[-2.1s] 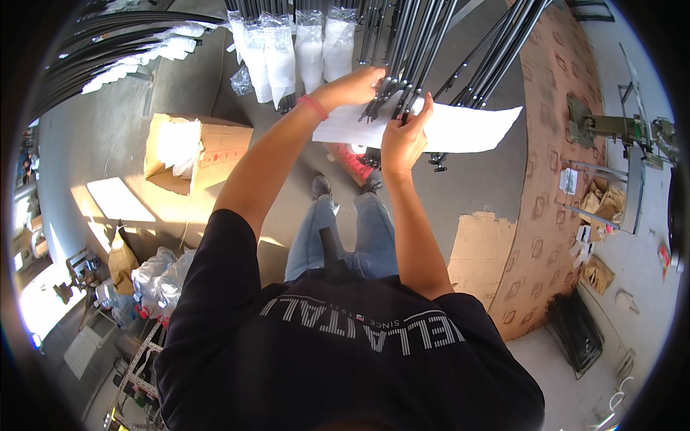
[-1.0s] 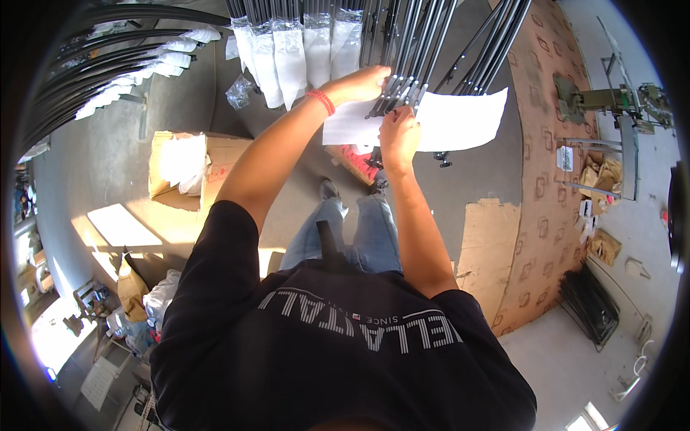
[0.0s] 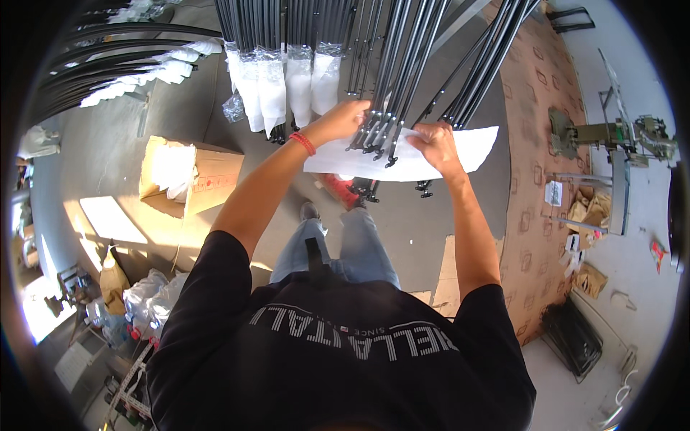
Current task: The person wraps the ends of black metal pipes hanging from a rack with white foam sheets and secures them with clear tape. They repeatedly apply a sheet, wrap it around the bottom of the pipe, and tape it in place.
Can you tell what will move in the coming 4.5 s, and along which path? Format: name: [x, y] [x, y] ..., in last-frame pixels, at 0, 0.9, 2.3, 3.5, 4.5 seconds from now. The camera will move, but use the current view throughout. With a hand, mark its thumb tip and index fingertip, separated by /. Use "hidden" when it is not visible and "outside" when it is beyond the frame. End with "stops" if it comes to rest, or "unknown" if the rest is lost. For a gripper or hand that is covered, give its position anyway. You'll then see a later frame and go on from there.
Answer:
white foam sheet: [404, 157] [404, 166] [405, 157] [361, 162] [345, 174]
bundle of black metal pipes: [404, 73] [385, 45] [389, 34] outside [378, 40]
left hand: [359, 117]/[367, 114] [363, 126]/[355, 124] [359, 141]/[363, 120] [362, 138]/[359, 117] [344, 141]/[334, 112]
right hand: [412, 141]/[415, 134] [384, 133]/[395, 134] [373, 142]/[380, 144] [372, 143]/[374, 133] [358, 157]/[350, 134]

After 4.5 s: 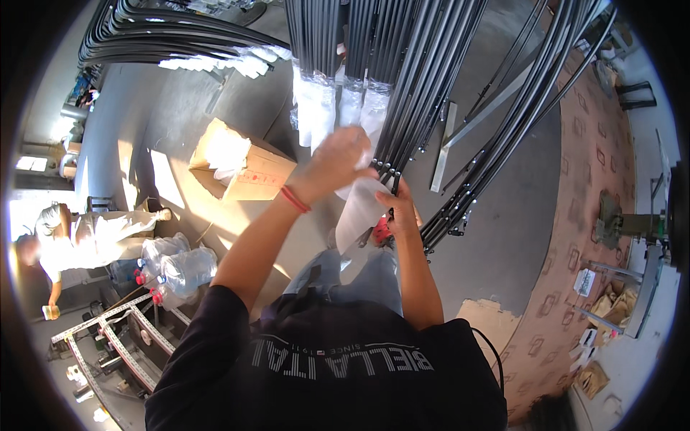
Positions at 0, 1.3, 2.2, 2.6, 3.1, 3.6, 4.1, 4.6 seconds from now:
white foam sheet: [361, 207] [412, 200] [419, 210] [411, 207] [393, 197] [398, 201] [403, 205] [408, 197]
bundle of black metal pipes: [423, 86] [446, 61] [482, 10] [475, 19] outside outside [440, 2] [456, 4]
left hand: [369, 176]/[366, 147] [422, 196]/[425, 190] [420, 186]/[412, 180] [420, 179]/[418, 169] [417, 174]/[412, 166] [424, 167]/[425, 164] [428, 172]/[433, 163] [417, 156]/[423, 155]
right hand: [377, 195]/[378, 171] [384, 201]/[383, 179] [455, 296]/[422, 252] unknown

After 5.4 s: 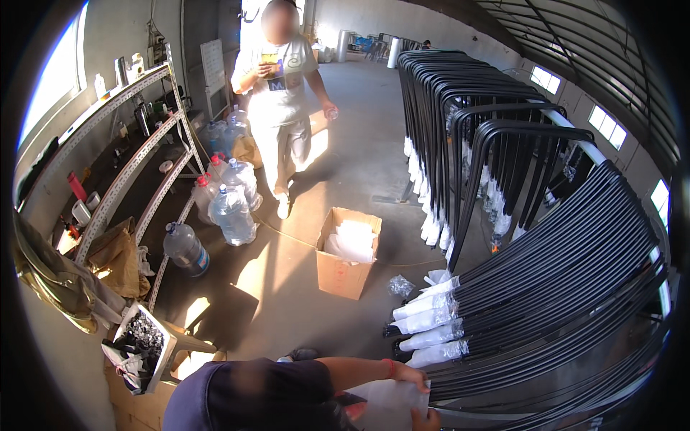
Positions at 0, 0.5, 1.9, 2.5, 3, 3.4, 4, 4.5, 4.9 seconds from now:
bundle of black metal pipes: [561, 350] [561, 359] [559, 348] [555, 356] [549, 353] [549, 352] [541, 359] [539, 363] [535, 371]
left hand: [429, 393]/[429, 393] [431, 394]/[426, 395] [429, 386]/[428, 390] [428, 388]/[429, 395] [422, 391]/[422, 384] [422, 389]/[434, 376] [423, 383]/[423, 387] [421, 382]/[419, 384] [421, 384]/[418, 385]
right hand: [412, 411]/[424, 411] [408, 408]/[415, 412] [431, 406]/[433, 406] [435, 397]/[430, 389] [434, 397]/[428, 388] [433, 395]/[426, 387] [436, 392]/[432, 383] [424, 392]/[431, 381] [426, 395]/[435, 383]

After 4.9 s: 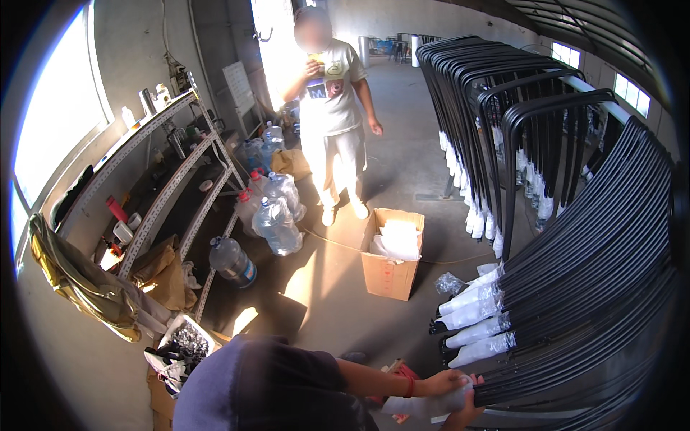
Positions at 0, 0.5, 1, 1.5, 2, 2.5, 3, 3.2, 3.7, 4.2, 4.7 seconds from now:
bundle of black metal pipes: [582, 361] [582, 357] [582, 355] [576, 368] [578, 371] [572, 377] [569, 374] [570, 375] [572, 375] [571, 380] [560, 389]
left hand: [466, 380]/[462, 383] [466, 381]/[460, 382] [466, 377]/[462, 377] [460, 390]/[457, 387] [461, 390]/[460, 388] [464, 385]/[462, 381] [464, 386]/[462, 383] [464, 386]/[462, 382] [465, 388]/[462, 383] [464, 392]/[462, 389] [465, 396]/[462, 394]
right hand: [469, 391]/[480, 379] [469, 391]/[479, 379] [470, 389]/[473, 378] [471, 391]/[473, 383] [473, 393]/[473, 385] [471, 394]/[470, 387] [464, 402]/[466, 397] stops

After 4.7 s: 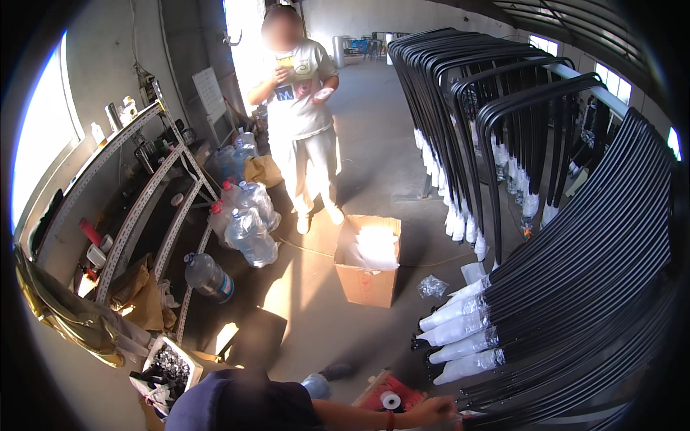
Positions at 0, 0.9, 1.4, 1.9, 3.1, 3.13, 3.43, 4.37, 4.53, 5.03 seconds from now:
white foam sheet: outside outside [422, 429] [422, 430] [418, 426] [420, 423] [423, 427] [426, 423] [428, 416] [440, 400]
bundle of black metal pipes: [555, 404] [558, 404] [561, 408] [561, 407] [544, 387] [539, 389] [514, 412] [497, 417] [490, 407] [499, 397]
left hand: [453, 416]/[450, 414] [452, 416]/[450, 414] [453, 413]/[456, 409] [457, 409]/[452, 414] [443, 409]/[443, 408] [444, 407]/[444, 407] [450, 413]/[454, 411] [459, 413]/[473, 408] [460, 402]/[472, 397] [461, 387]/[465, 384]
right hand: [458, 417]/[455, 416] [452, 426]/[453, 428] outside/[453, 428] [452, 428]/[455, 418] [455, 413]/[456, 414] [456, 413]/[457, 414] [454, 416]/[458, 412] [462, 420]/[472, 422] outside [387, 397]/[396, 404]

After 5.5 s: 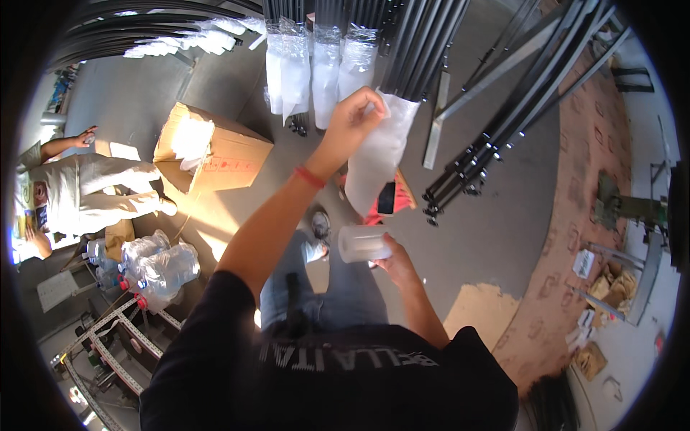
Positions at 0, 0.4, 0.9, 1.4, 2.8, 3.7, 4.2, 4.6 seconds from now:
white foam sheet: [379, 151] [374, 203] [369, 214] [365, 225] [368, 220] [384, 243] stops
bundle of black metal pipes: [423, 48] [473, 18] outside [481, 12] [472, 10] outside outside outside
roll of clear tape film: [364, 244] [447, 182] [447, 174] [414, 227] [433, 237] [455, 194] [450, 211] [450, 210]
left hand: [383, 113]/[382, 112] [399, 133]/[400, 133] [397, 150]/[393, 142] [398, 158]/[396, 154] [390, 152]/[374, 143] [412, 164]/[429, 165] [400, 147]/[439, 159] [409, 156]/[437, 159]
right hand: [385, 232]/[374, 231] [457, 175]/[427, 148] [467, 170]/[430, 138] [490, 230]/[469, 182] [490, 224]/[453, 161] [505, 199]/[474, 149] [484, 226]/[469, 154] [481, 235]/[471, 151]

